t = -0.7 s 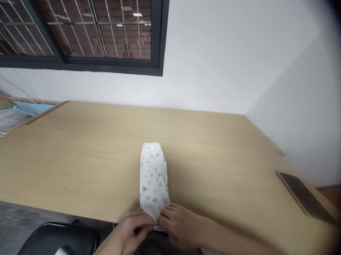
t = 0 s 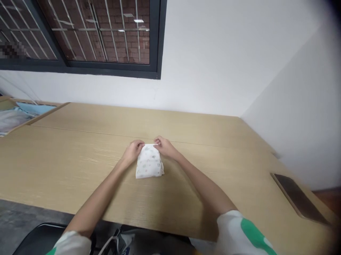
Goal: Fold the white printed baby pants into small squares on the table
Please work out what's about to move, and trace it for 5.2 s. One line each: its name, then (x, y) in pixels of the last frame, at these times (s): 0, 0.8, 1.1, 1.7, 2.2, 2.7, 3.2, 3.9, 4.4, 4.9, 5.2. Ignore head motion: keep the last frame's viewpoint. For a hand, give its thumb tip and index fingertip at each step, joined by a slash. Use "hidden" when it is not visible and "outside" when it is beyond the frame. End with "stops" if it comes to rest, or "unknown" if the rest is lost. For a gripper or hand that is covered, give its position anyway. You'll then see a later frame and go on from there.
white printed baby pants: (150, 161) (150, 159) (150, 159) (150, 159) (149, 158) (149, 151) (149, 149) (149, 150) (152, 146) (151, 152) (150, 150)
left hand: (143, 144)/(146, 146) (160, 192)/(156, 180) (159, 190)/(159, 173) (143, 179)/(147, 172) (139, 170)/(142, 169) (140, 152)/(139, 156) (142, 146)/(141, 144) (149, 159)/(147, 148) (143, 149)/(147, 146) (145, 157)/(144, 153) (158, 171)/(158, 161)
right hand: (155, 146)/(154, 142) (140, 179)/(132, 173) (146, 162)/(140, 154) (154, 158)/(150, 153) (160, 175)/(155, 167) (157, 150)/(156, 151) (155, 146)/(154, 140) (153, 154)/(152, 143) (157, 149)/(154, 143) (155, 142)/(156, 136) (147, 157)/(142, 150)

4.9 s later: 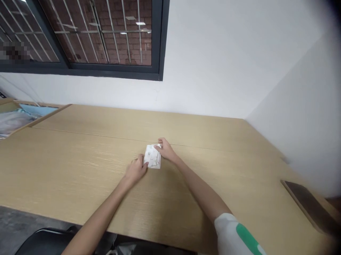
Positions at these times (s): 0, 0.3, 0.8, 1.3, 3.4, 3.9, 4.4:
white printed baby pants: (153, 157) (152, 156) (152, 156) (154, 157) (58, 252) outside (132, 201)
left hand: (146, 162)/(145, 158) (159, 177)/(159, 166) (161, 178)/(159, 165) (147, 160)/(146, 160) unknown
right hand: (156, 146)/(158, 140) (149, 163)/(143, 155) (155, 158)/(150, 150) (159, 149)/(159, 140) (72, 224)/(66, 234) (82, 243)/(80, 223) (169, 152)/(165, 150)

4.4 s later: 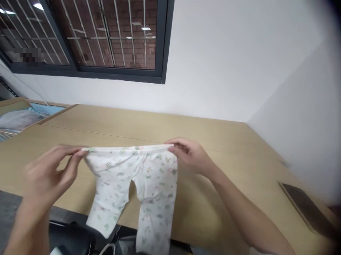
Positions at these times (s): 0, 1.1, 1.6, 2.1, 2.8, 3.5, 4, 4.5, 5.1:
white printed baby pants: (136, 181) (153, 174) (152, 169) (153, 164) (153, 162) (150, 160) (139, 163) (139, 160) (139, 160)
left hand: (90, 147)/(91, 147) (146, 140)/(143, 140) (144, 135)/(143, 136) (144, 134)/(143, 133) (184, 204)/(177, 197) (164, 186)/(161, 196) (123, 184)/(120, 194) (130, 190)/(129, 181) (135, 190)/(139, 191)
right hand: (168, 148)/(165, 146) (169, 144)/(167, 143) (169, 141)/(170, 141) unknown

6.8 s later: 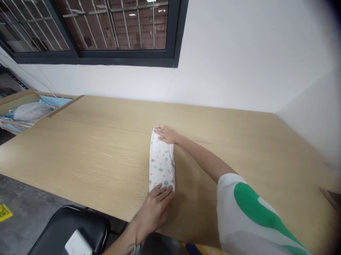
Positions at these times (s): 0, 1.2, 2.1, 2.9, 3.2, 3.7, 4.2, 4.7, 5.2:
white printed baby pants: (161, 161) (167, 174) (163, 161) (164, 162) (164, 162) (164, 160) (164, 157) (163, 150) (162, 147)
left hand: (167, 202)/(177, 193) (156, 202)/(160, 194) (171, 185)/(171, 171) (173, 193)/(173, 176) (173, 194)/(172, 176) (153, 175)/(156, 174) (155, 173)/(154, 162) (153, 151)/(152, 153) (165, 154)/(163, 145)
right hand: (158, 138)/(154, 131) (182, 204)/(172, 203) (162, 164)/(156, 152) (163, 163)/(155, 153) (163, 153)/(157, 145) (174, 179)/(169, 168) (177, 168)/(173, 166) (174, 147)/(173, 147) (171, 147)/(168, 145)

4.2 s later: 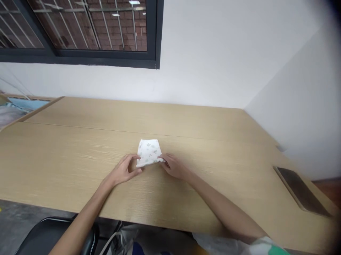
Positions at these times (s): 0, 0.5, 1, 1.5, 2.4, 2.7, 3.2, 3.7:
white printed baby pants: (150, 153) (149, 147) (148, 144) (152, 146) (152, 141) (151, 147) stops
left hand: (140, 168)/(140, 159) (139, 148)/(139, 151) (150, 150)/(148, 142) (152, 155)/(143, 143) (144, 145)/(145, 142) (146, 154)/(142, 147) (159, 168)/(156, 157) (160, 167)/(156, 155)
right hand: (162, 162)/(158, 161) (159, 143)/(159, 144) (156, 144)/(153, 142) (158, 151)/(159, 141) (157, 140)/(157, 133) (153, 138)/(156, 130) (144, 160)/(138, 156) (154, 143)/(150, 136)

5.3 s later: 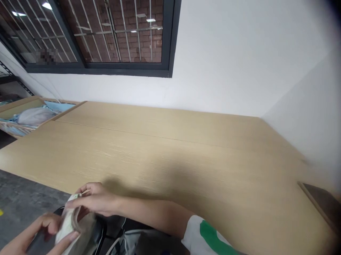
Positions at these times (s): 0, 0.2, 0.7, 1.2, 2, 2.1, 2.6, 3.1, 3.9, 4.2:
white printed baby pants: (75, 225) (89, 209) (79, 216) (137, 175) (160, 164) (161, 164) (161, 163) (160, 158) (161, 155) (161, 154)
right hand: (56, 213)/(73, 197) (76, 188)/(89, 179) (106, 196)/(107, 180) (166, 144)/(158, 140) (177, 134)/(177, 135) (177, 134)/(177, 135) (177, 135)/(177, 135) (178, 131)/(177, 130) stops

